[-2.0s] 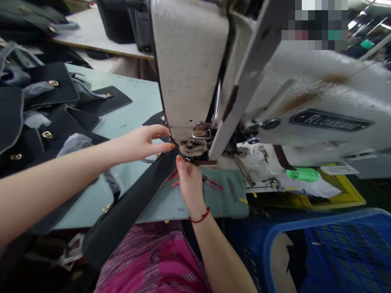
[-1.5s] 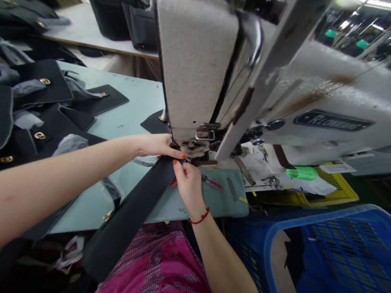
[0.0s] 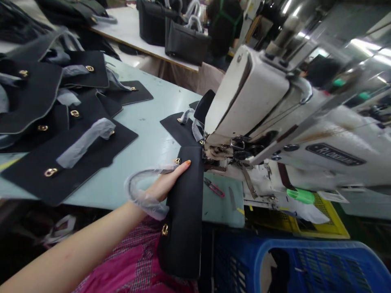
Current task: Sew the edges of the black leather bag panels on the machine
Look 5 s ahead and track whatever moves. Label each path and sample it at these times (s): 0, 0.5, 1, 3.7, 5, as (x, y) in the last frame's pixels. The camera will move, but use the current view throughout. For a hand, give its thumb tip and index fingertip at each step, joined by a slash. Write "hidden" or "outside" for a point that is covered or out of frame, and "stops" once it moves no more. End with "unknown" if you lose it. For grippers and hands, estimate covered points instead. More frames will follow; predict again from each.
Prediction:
black leather bag panel with wrapped handle: (185, 210) (183, 211) (138, 224) (156, 132) (156, 132)
black leather bag panel with wrapped handle: (73, 156) (73, 156) (73, 156) (108, 179) (181, 144)
left hand: (190, 162)/(195, 163) (190, 162)/(193, 160) (153, 174)/(159, 168) (126, 213)/(159, 200) (193, 149)/(191, 145)

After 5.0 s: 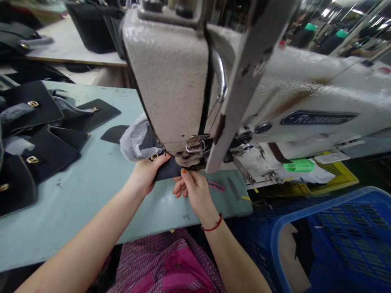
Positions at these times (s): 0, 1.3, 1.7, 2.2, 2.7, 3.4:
black leather bag panel with wrapped handle: (158, 155) (158, 160) (157, 157) (149, 147) (141, 173) (138, 188)
left hand: (172, 155)/(170, 150) (170, 163)/(168, 163) (170, 162)/(167, 161) (168, 164)/(165, 165) (174, 182)/(171, 175) (112, 176)/(122, 152)
right hand: (183, 168)/(175, 184) (180, 168)/(171, 187) (178, 165)/(168, 181) (178, 164)/(168, 180) (183, 167)/(186, 187) (213, 187)/(211, 181)

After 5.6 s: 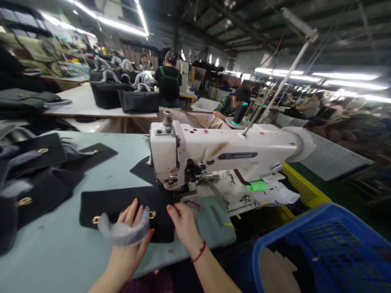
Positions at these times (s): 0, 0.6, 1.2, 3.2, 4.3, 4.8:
black leather bag panel with wrapped handle: (127, 212) (128, 230) (137, 225) (132, 215) (136, 208) (144, 200)
right hand: (169, 207)/(176, 220) (171, 207)/(175, 221) (169, 205)/(177, 219) (170, 222)/(173, 241) (169, 204)/(173, 222) (168, 197)/(170, 212)

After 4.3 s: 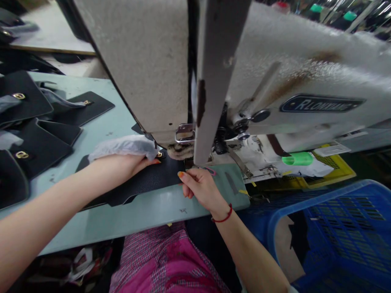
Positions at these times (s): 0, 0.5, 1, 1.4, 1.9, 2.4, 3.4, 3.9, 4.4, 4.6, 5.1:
black leather bag panel with wrapped handle: (134, 177) (144, 167) (135, 172) (137, 171) (134, 172) (133, 169) (141, 194) (142, 196) (165, 212) (177, 218) (175, 217)
right hand: (179, 173)/(185, 191) (177, 163)/(181, 180) (178, 163)/(185, 182) (181, 166)/(178, 181) (185, 179)/(184, 187) (183, 195)/(181, 199) (187, 192)/(183, 196) (174, 165)/(169, 178) (175, 167)/(182, 181) (178, 170)/(184, 182) (179, 208)/(178, 211)

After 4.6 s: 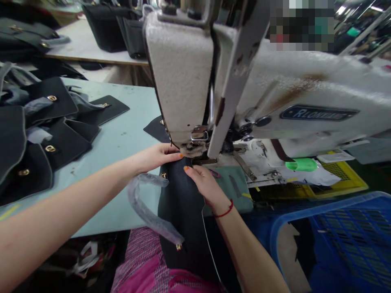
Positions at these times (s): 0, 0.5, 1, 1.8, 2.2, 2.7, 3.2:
black leather bag panel with wrapped handle: (183, 213) (180, 213) (177, 216) (181, 213) (179, 206) (177, 192) (173, 181)
left hand: (180, 156)/(182, 148) (176, 195)/(172, 185) (178, 190)/(167, 179) (175, 181)/(172, 174) (175, 171)/(174, 165) (177, 158)/(172, 154) unknown
right hand: (186, 168)/(191, 180) (185, 204)/(184, 207) (188, 204)/(187, 213) (189, 193)/(189, 205) (186, 182)/(186, 191) (185, 168)/(184, 176) (187, 163)/(189, 177)

